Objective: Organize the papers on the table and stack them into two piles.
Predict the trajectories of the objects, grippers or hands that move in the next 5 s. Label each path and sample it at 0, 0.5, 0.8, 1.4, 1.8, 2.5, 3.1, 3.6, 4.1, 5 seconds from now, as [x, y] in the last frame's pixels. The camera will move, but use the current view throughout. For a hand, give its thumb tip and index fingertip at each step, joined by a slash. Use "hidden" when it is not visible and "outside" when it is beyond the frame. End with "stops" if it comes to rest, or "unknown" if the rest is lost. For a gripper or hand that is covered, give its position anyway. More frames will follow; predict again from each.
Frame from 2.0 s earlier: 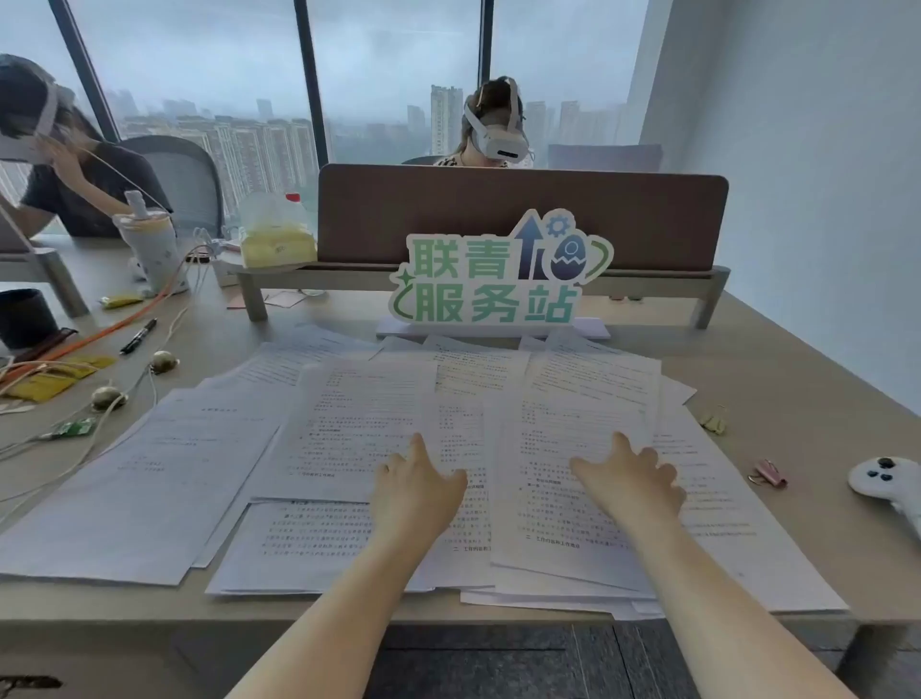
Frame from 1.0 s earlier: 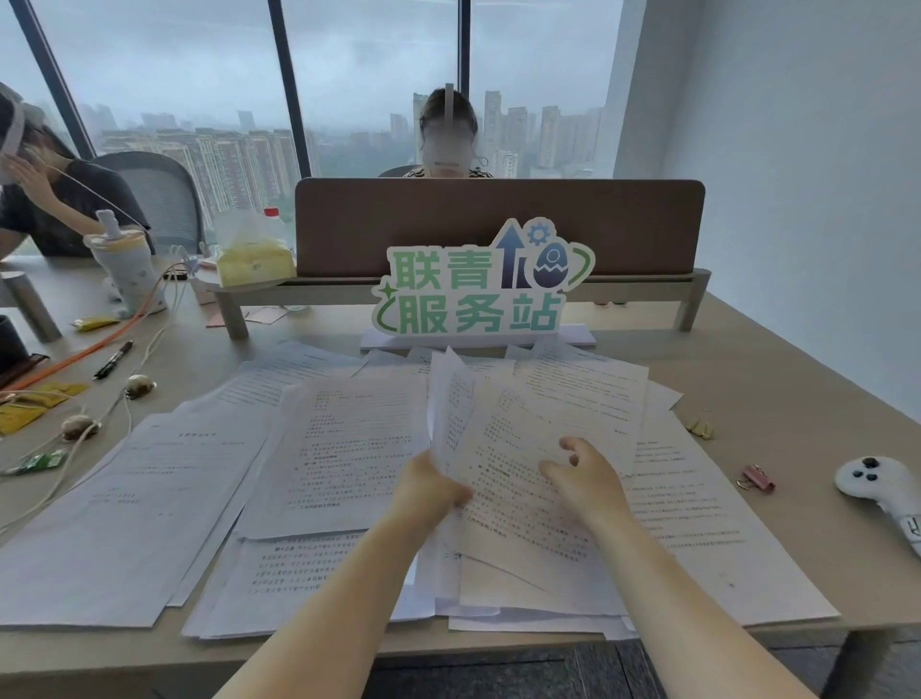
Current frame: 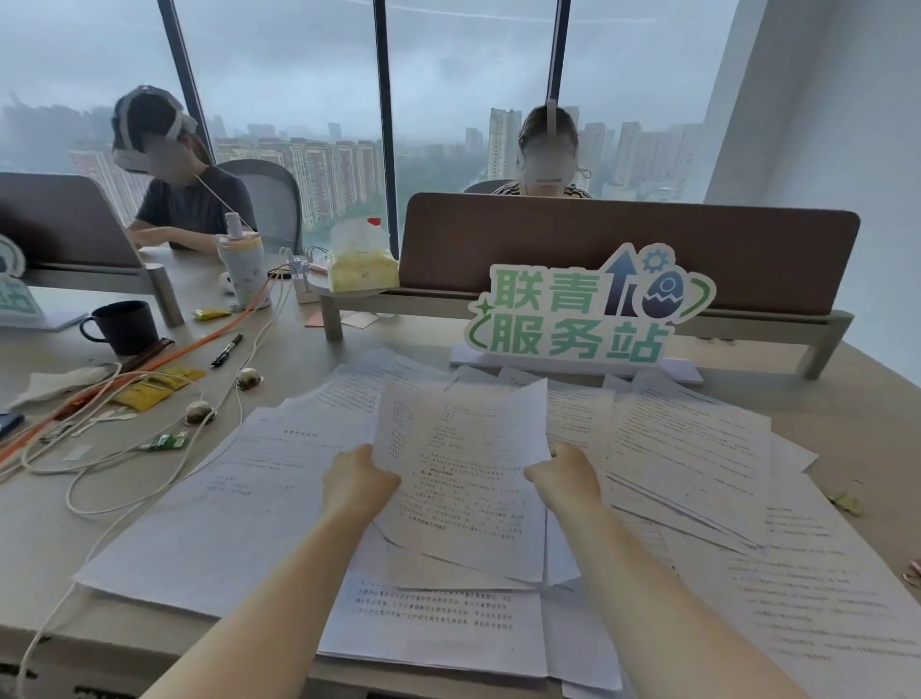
stack of printed papers: [463, 476] [457, 478] [457, 441] [483, 409] [489, 442] [495, 509] [492, 513] [537, 515] [552, 556] [555, 564]
small bunch of printed sheets: [686, 461] [686, 461] [686, 461] [686, 461] [686, 461] [687, 454] [694, 437] [738, 514] [763, 581] [762, 587]
left hand: [396, 479]/[386, 476] [402, 489]/[382, 456] [403, 472]/[400, 451] [447, 447]/[439, 435] [442, 466]/[438, 467] [453, 526]/[447, 519] [450, 525]/[445, 523] [490, 528]/[482, 528] [505, 582]/[493, 571] [508, 587]/[492, 573]
right hand: [533, 477]/[526, 471] [500, 482]/[518, 482] [505, 466]/[509, 446] [537, 442]/[539, 415] [575, 428]/[573, 461] [667, 539]/[657, 481] [730, 488]/[698, 462] [854, 630]/[759, 559] outside/[761, 642] outside/[770, 662]

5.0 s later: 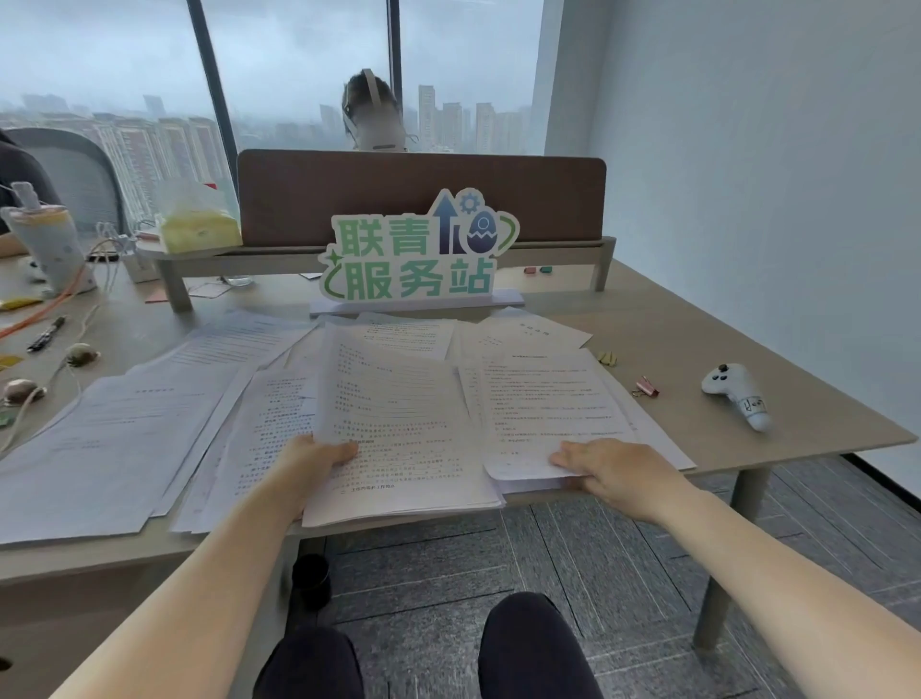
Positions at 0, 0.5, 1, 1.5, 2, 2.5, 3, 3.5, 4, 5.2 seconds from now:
stack of printed papers: [400, 429] [400, 430] [396, 446] [391, 428] [351, 410] [357, 410] [362, 393] [370, 397] [368, 395] [344, 408]
small bunch of printed sheets: [547, 415] [580, 395] [408, 389] [394, 413] hidden hidden hidden hidden hidden hidden
printed text sheet: hidden hidden [519, 411] [519, 411] [498, 411] [496, 410] [492, 376] [488, 383] [500, 360] [408, 362]
white title page: [535, 334] [535, 334] [535, 334] [535, 334] [535, 334] [535, 334] [535, 334] [535, 334] [549, 297] [520, 335]
left hand: [362, 450]/[351, 449] [361, 452]/[349, 450] [308, 400]/[346, 426] [348, 461]/[343, 444] [296, 446]/[289, 431] [303, 445]/[297, 430] [311, 428]/[309, 412] [317, 430]/[314, 417] [315, 430]/[311, 418] [308, 409]/[312, 412]
right hand: [573, 476]/[546, 452] [588, 420]/[580, 414] [454, 451]/[428, 425] [405, 472]/[403, 451] [488, 425]/[540, 402] [524, 416]/[528, 413] [523, 371]/[540, 372] [492, 382]/[537, 368] [552, 346]/[541, 344] [460, 344]/[461, 351]

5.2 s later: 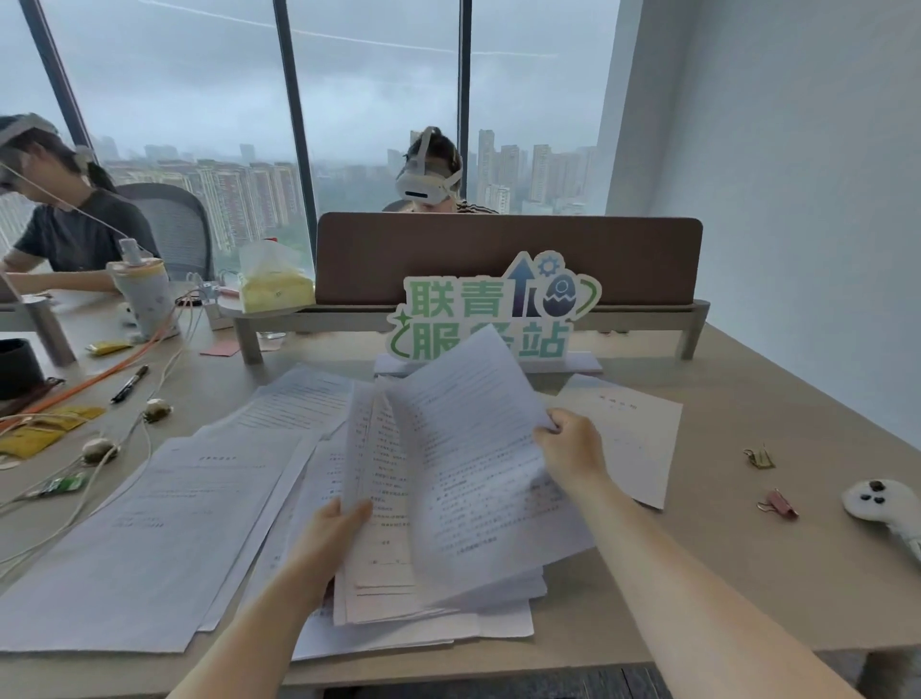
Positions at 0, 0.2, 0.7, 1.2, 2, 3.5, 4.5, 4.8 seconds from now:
stack of printed papers: [410, 504] [439, 495] [432, 500] [433, 498] [422, 485] [420, 496] [377, 492] [384, 485]
printed text sheet: [486, 461] [457, 473] hidden hidden hidden hidden hidden hidden
white title page: [626, 435] [626, 435] [626, 435] [608, 433] [609, 433] [419, 486] hidden hidden
few printed text sheets: hidden hidden hidden hidden hidden [477, 421] [478, 422] [524, 422]
left hand: [371, 505]/[375, 506] [383, 505]/[380, 504] [376, 531]/[375, 508] [373, 533]/[372, 506] [365, 525]/[362, 504] [359, 536]/[362, 509] [308, 536]/[319, 507] [327, 526]/[329, 500]
right hand: [543, 436]/[545, 447] [518, 458]/[514, 465] [545, 458]/[539, 440] [597, 479]/[593, 449] [612, 487]/[597, 453] [489, 479]/[495, 494] [506, 446]/[512, 448] [559, 441]/[567, 450]

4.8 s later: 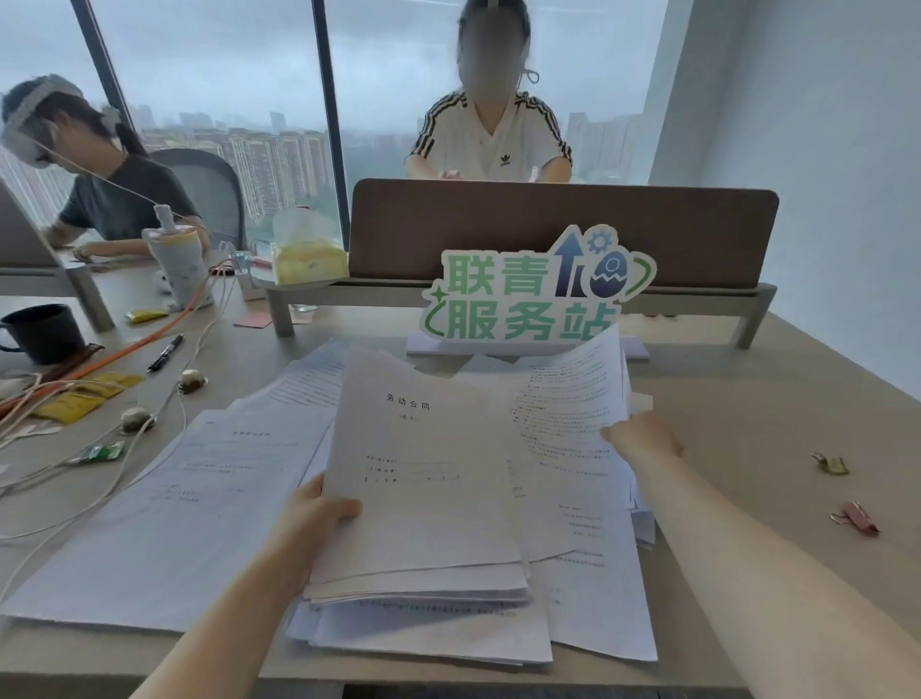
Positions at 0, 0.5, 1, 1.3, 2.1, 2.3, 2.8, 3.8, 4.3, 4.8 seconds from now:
stack of printed papers: [422, 473] [437, 480] [436, 481] [444, 479] [500, 472] [500, 477] [491, 494] [518, 403] [535, 399] [683, 489]
few printed text sheets: [568, 411] [583, 407] [624, 366] [671, 324] [531, 416] [511, 444] hidden hidden hidden hidden
left hand: [363, 513]/[364, 485] [372, 523]/[382, 491] [375, 523]/[383, 491] [388, 521]/[389, 487] [414, 525]/[426, 493] [407, 494]/[423, 490] [436, 491]/[437, 490] [457, 440]/[443, 428] [483, 437]/[483, 435] [607, 492]/[614, 469]
right hand: [608, 433]/[615, 443] [635, 446]/[628, 454] [702, 390]/[693, 407] [763, 355]/[750, 366] [606, 447]/[597, 454] [583, 468]/[571, 467] [548, 491]/[547, 490] [598, 408]/[593, 405] [594, 427]/[592, 424] [743, 488]/[741, 486]

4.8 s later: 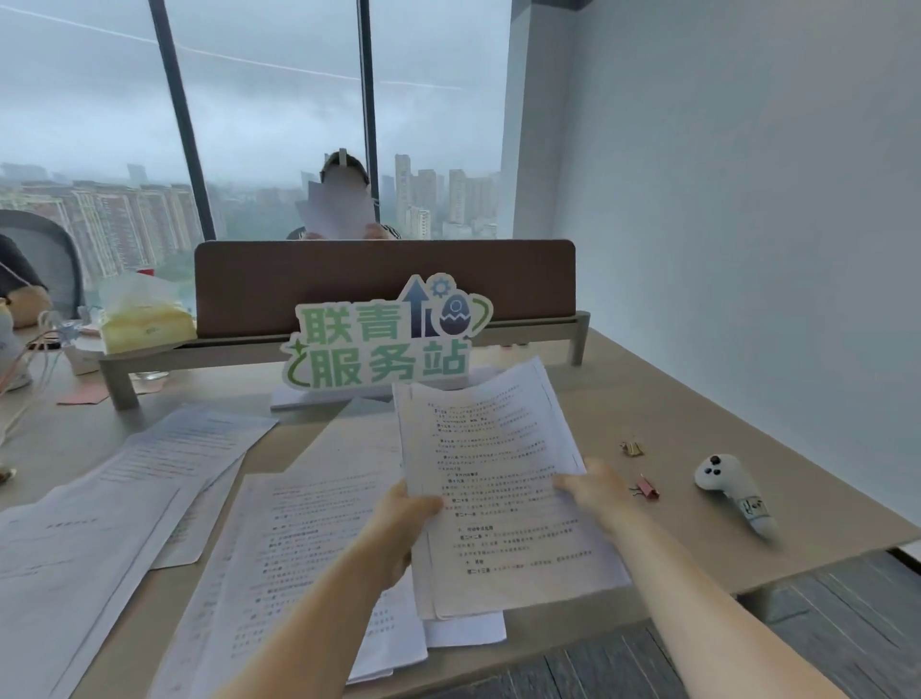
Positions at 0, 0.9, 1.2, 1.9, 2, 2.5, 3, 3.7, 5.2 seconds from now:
stack of printed papers: [501, 490] [594, 513] [610, 514] stops
sheaf of printed papers: [295, 562] [295, 562] [295, 562] [295, 562] [295, 562] [295, 562] [305, 569] [347, 473] [346, 433]
left hand: [440, 506]/[447, 485] [534, 520]/[528, 497] [553, 519]/[552, 493] [493, 501]/[479, 474] [461, 505]/[450, 477] [320, 546]/[281, 516] [320, 551]/[255, 518] [314, 506]/[292, 479] [312, 461]/[259, 435]
right hand: [549, 480]/[549, 479] [657, 513]/[657, 514] [673, 514]/[674, 517] [595, 491]/[600, 469] [559, 490]/[563, 470] [430, 523]/[460, 510] [417, 523]/[428, 500] [448, 481]/[431, 469] [414, 451]/[409, 446]

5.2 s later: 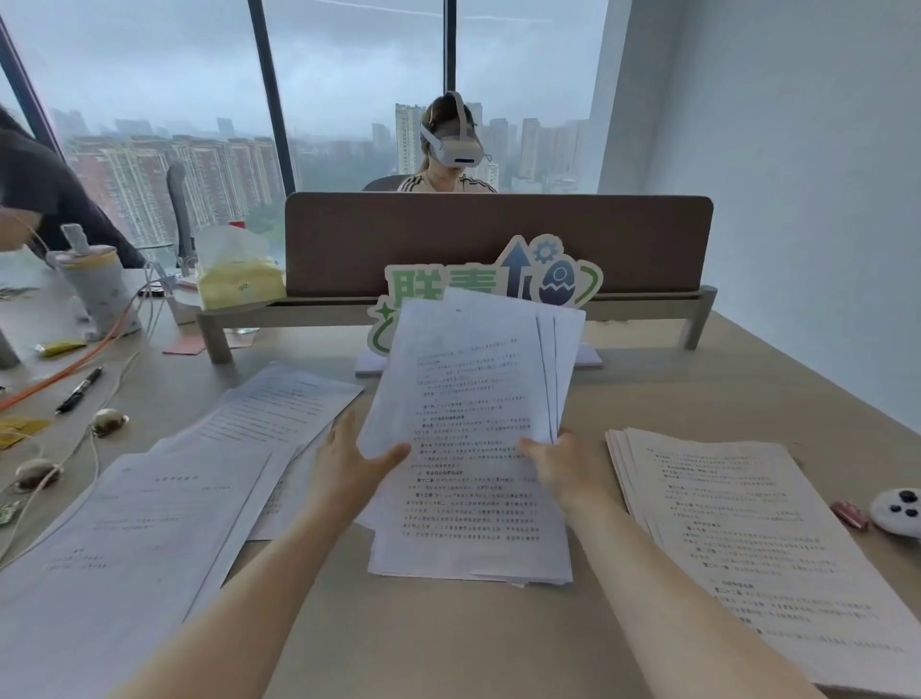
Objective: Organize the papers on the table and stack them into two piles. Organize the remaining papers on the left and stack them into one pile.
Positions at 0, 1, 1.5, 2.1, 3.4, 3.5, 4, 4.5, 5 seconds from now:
sheaf of printed papers: [472, 440] [496, 425] [590, 438] [745, 518] [739, 533] stops
sparsely printed white sheets: [108, 569] [108, 569] [108, 569] [108, 569] [108, 569] [108, 569] [108, 569] [50, 595] [180, 551]
left hand: [407, 445]/[351, 408] [418, 443]/[408, 459] [528, 456]/[535, 451] [668, 524]/[680, 523] [487, 526]/[495, 534] [431, 530]/[440, 537] [221, 610]/[180, 562] [130, 622]/[143, 600] [255, 589]/[286, 571]
right hand: [519, 445]/[512, 438] [543, 423]/[530, 425] [655, 426]/[650, 413] [813, 485]/[805, 472] [557, 520]/[551, 490] [495, 529]/[491, 498] [275, 590]/[285, 552] [229, 590]/[239, 569] [295, 527]/[296, 529]

